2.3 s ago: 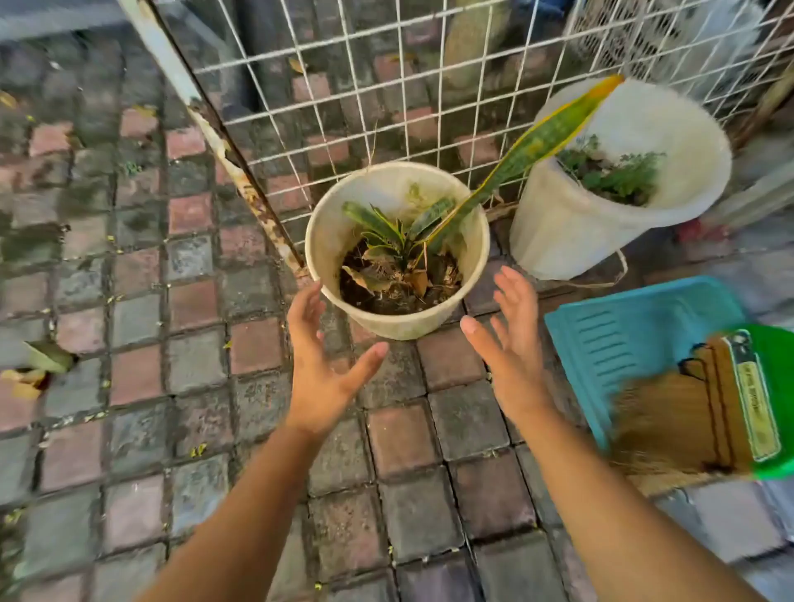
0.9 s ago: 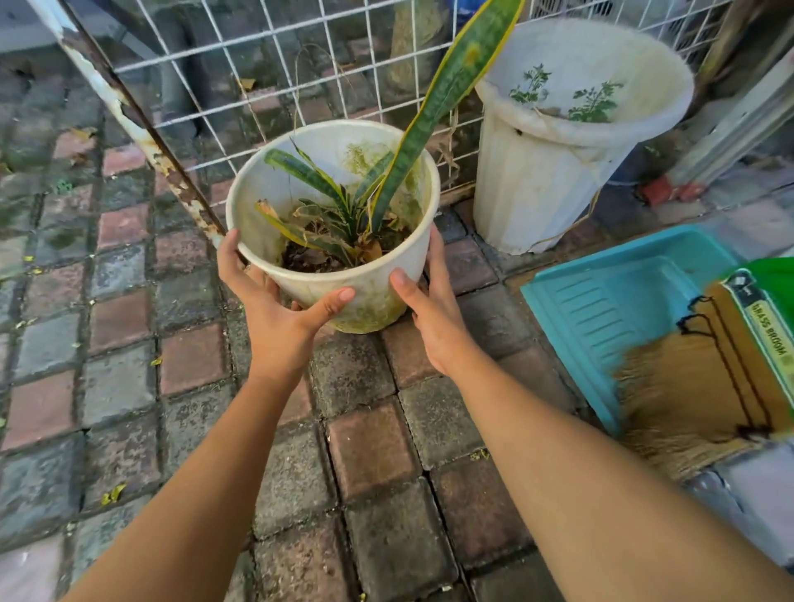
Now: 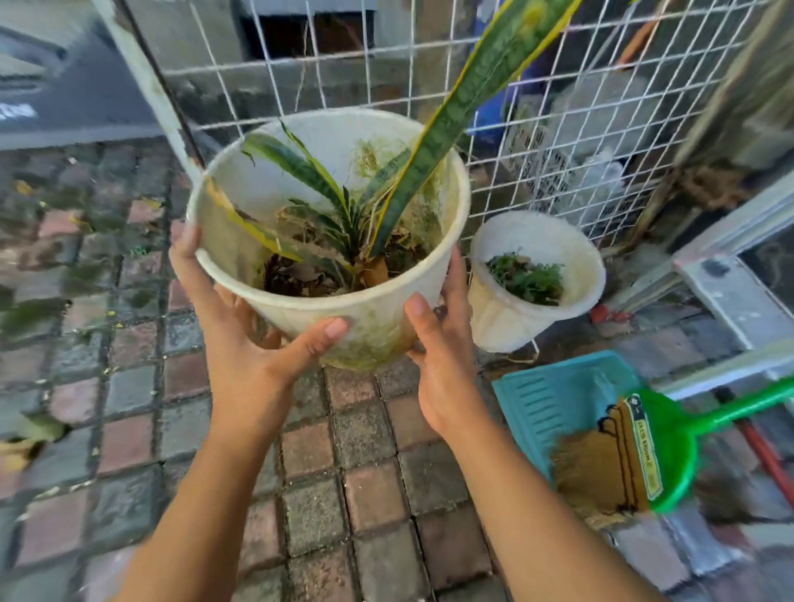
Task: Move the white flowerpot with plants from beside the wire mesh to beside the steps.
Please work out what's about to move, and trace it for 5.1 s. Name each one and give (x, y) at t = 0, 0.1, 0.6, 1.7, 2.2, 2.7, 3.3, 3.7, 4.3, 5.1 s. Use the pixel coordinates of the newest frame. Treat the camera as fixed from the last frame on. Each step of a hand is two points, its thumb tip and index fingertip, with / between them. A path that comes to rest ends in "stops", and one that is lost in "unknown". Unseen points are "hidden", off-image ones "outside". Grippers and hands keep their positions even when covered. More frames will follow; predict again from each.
white pot with snake plant: (335, 242) (307, 175) hidden hidden hidden hidden hidden hidden outside outside
left hand: (347, 309)/(223, 233) (326, 277)/(164, 181) unknown
right hand: (396, 315)/(448, 242) (393, 260)/(453, 179) unknown

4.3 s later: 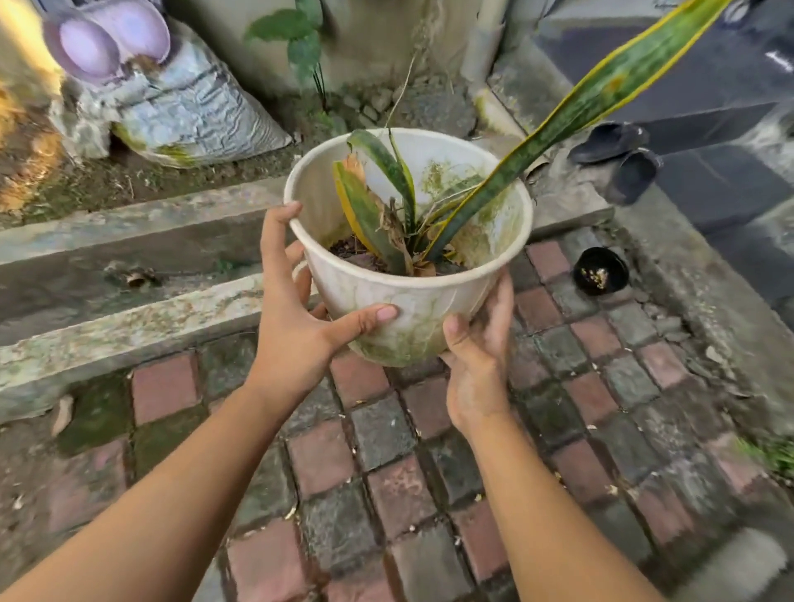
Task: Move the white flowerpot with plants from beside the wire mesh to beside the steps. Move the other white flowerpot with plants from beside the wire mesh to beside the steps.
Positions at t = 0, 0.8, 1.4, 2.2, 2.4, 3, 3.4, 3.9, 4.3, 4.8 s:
white pot with snake plant: (409, 248) (397, 284) (392, 300) (392, 293) (393, 292) (395, 280) (395, 280) (395, 280) (395, 280) hidden
left hand: (392, 307)/(307, 206) (395, 330)/(339, 279) (388, 356)/(336, 304) (388, 354)/(342, 301) (383, 352)/(340, 302) (322, 337)/(314, 269) (427, 220)/(391, 33) unknown
right hand: (440, 312)/(497, 263) (411, 336)/(454, 291) (400, 362)/(446, 318) (403, 352)/(448, 314) (406, 352)/(446, 315) (456, 358)/(458, 320) (793, 326)/(738, 235) unknown

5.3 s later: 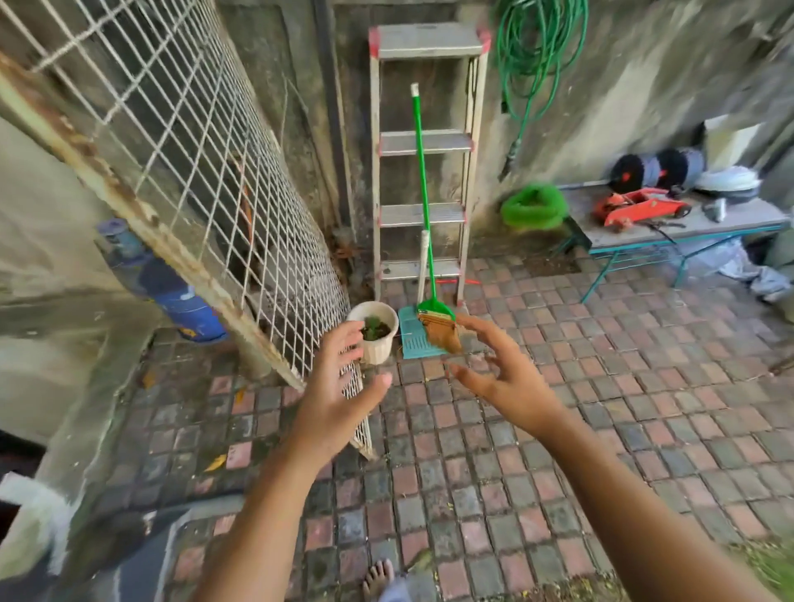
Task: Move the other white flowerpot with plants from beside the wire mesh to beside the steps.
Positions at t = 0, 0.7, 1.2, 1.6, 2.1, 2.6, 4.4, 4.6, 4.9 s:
ribbed white pot with small leafy plants: (373, 331) (373, 331) (373, 331) (373, 331) (372, 327) (371, 326) hidden (479, 121) (582, 103)
left hand: (391, 376)/(366, 322) (421, 262)/(377, 269) (394, 300)/(365, 304) (391, 335)/(366, 337) (388, 337)/(368, 333) (381, 343)/(368, 340) unknown
right hand: (455, 370)/(454, 324) (454, 264)/(449, 247) (403, 282)/(403, 281) (398, 325)/(395, 314) (389, 334)/(383, 321) (389, 331)/(380, 323) unknown

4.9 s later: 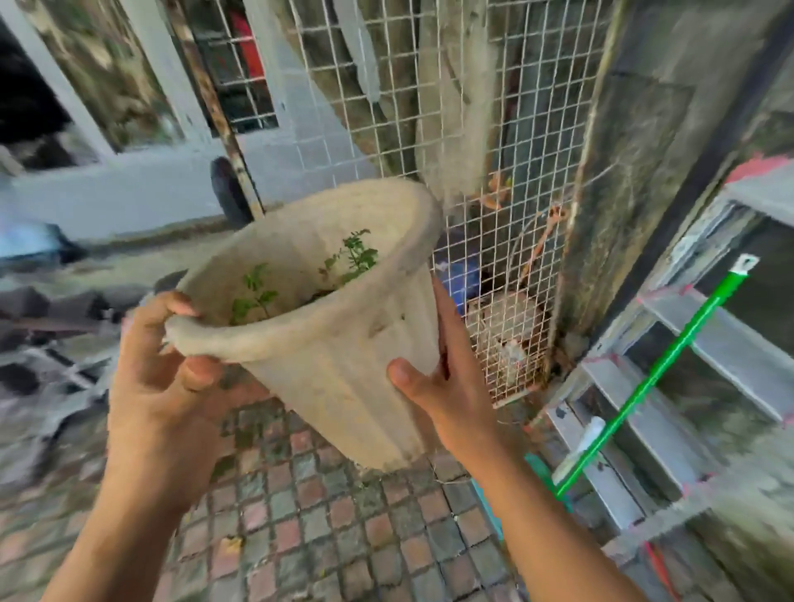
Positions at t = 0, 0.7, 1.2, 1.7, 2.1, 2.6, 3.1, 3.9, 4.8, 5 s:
ribbed white pot with small leafy plants: (329, 320) outside outside outside outside outside outside outside outside outside

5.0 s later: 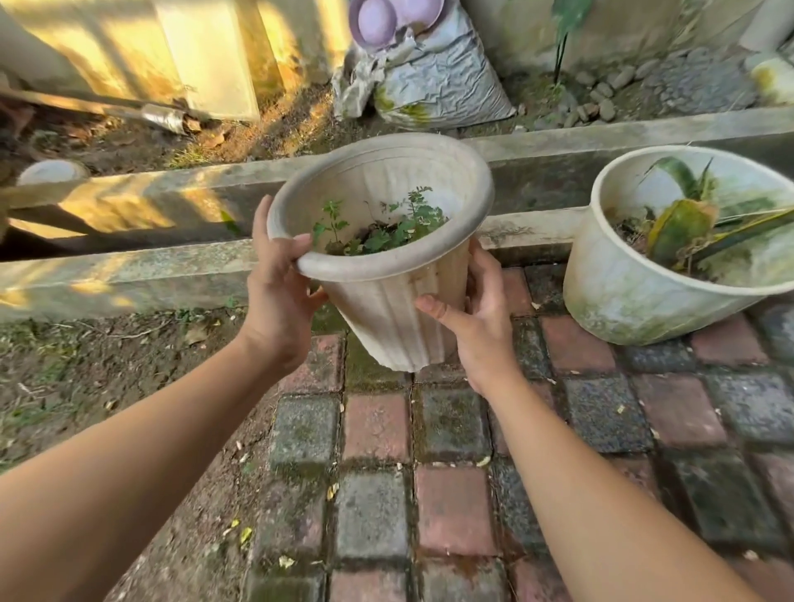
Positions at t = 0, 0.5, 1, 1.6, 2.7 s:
ribbed white pot with small leafy plants: (385, 248) (389, 248) (386, 240) (388, 244) (395, 217)
left hand: (312, 246)/(283, 194) (328, 261)/(297, 204) (319, 245)/(293, 187) (333, 247)/(295, 192) (360, 233)/(297, 178)
right hand: (416, 299)/(461, 240) (415, 309)/(456, 262) (409, 302)/(447, 258) (461, 235)/(459, 210) (474, 177)/(509, 143)

